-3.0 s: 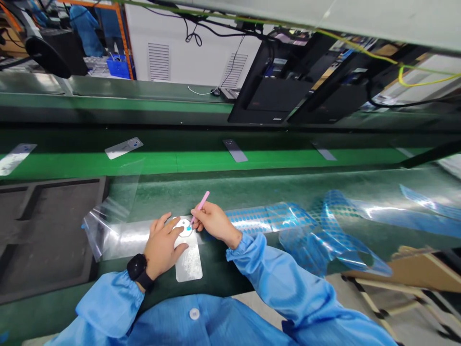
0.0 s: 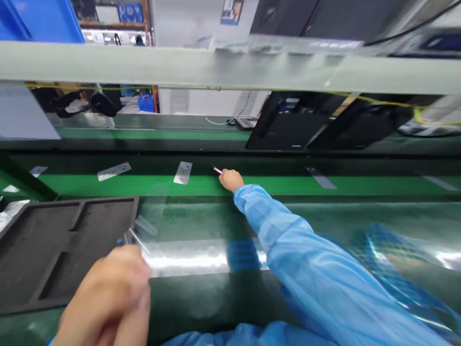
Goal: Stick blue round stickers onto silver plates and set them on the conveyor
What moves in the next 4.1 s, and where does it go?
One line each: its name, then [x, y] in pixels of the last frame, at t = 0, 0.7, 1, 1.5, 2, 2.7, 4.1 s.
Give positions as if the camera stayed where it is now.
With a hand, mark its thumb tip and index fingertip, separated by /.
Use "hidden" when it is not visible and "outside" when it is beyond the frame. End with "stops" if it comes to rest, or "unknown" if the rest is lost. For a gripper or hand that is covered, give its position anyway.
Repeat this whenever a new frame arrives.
pink tweezers: [218, 171] [244, 230] [238, 227] [234, 228] [225, 234] [218, 232] [221, 233]
silver plate: hidden [197, 270] [208, 281] [210, 283] stops
blue round sticker: hidden hidden hidden [225, 249] [215, 258] [211, 257] hidden
right hand: [223, 177]/[222, 178] [232, 229]/[232, 236] [227, 234]/[229, 236] [224, 234]/[226, 238] [214, 238]/[219, 244] [210, 239]/[213, 246] [214, 237]/[216, 244]

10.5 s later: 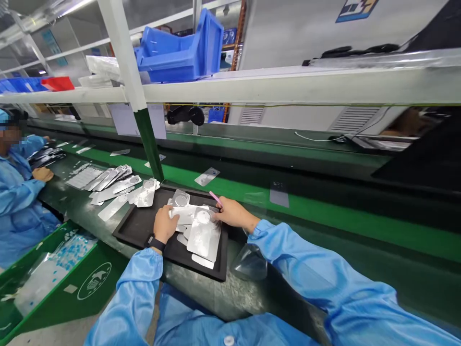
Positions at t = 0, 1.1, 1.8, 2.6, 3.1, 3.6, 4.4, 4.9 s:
pink tweezers: [215, 199] [194, 186] [121, 160] [118, 174] [125, 167] [127, 167] [130, 168] [121, 155]
small bunch of silver plates: [196, 227] [203, 236] hidden hidden hidden hidden hidden hidden
large bunch of silver plates: [114, 185] [114, 185] [114, 185] [121, 196] [122, 194] [123, 193] [122, 191] [116, 183]
left hand: [176, 215]/[174, 209] [193, 254]/[188, 236] [123, 202]/[107, 196] [130, 204]/[115, 195] [117, 201]/[105, 194] [129, 203]/[119, 193] [130, 198]/[122, 192] [131, 189]/[117, 182]
right hand: [214, 216]/[217, 209] [194, 197]/[198, 198] [116, 170]/[125, 168] [117, 185]/[125, 179] [123, 181]/[132, 176] unknown

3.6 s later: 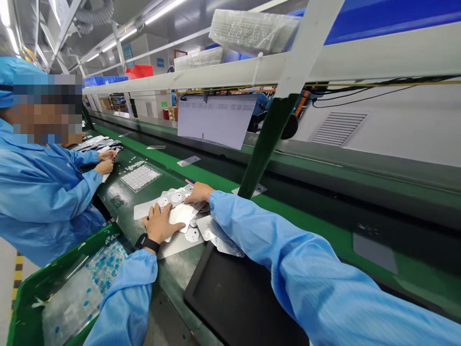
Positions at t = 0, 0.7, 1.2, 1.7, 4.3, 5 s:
pink tweezers: [186, 175] [191, 178] [188, 160] [236, 190] outside [291, 249]
large bunch of silver plates: [180, 211] [181, 209] [180, 198] [216, 234] [251, 274] [251, 274]
left hand: [182, 225]/[169, 205] [185, 218]/[175, 206] [193, 209]/[175, 193] [232, 267]/[218, 239] [274, 270]/[266, 234] [215, 209]/[206, 201]

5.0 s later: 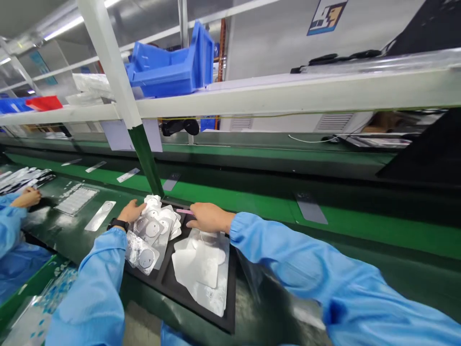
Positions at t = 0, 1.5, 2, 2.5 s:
pink tweezers: [184, 211] [160, 180] [170, 196] [191, 229]
silver plate: [171, 182] [159, 186] [164, 207] [174, 253]
left hand: [145, 204]/[140, 201] [166, 263]/[160, 243] outside outside
right hand: [189, 226]/[194, 217] [169, 185]/[167, 183] unknown

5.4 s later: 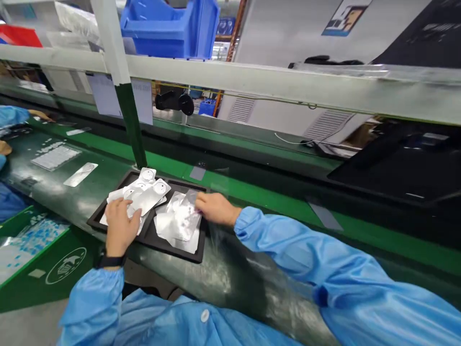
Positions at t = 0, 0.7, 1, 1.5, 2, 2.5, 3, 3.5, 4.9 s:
pink tweezers: hidden [159, 175] [179, 173] [213, 171] [242, 221] hidden hidden hidden hidden
large bunch of silver plates: [135, 202] [137, 202] [138, 204] [142, 203] [139, 206] [144, 208] [142, 204] [144, 204] [130, 188]
silver plate: [197, 172] [197, 172] [197, 172] [197, 172] [197, 172] [172, 163] [200, 211] hidden hidden
left hand: [137, 210]/[132, 202] [131, 204]/[124, 199] [134, 206]/[125, 197] [134, 200]/[124, 193] [138, 199]/[128, 189] [138, 201]/[129, 191] [146, 194]/[132, 181] [145, 196]/[133, 181] [135, 188]/[112, 173]
right hand: [197, 206]/[197, 206] [151, 183]/[161, 181] [146, 193]/[155, 188] [216, 178]/[216, 183] [209, 177]/[213, 179] [176, 160]/[168, 158] [201, 202]/[191, 203] [151, 186]/[147, 164] [140, 187]/[121, 170]

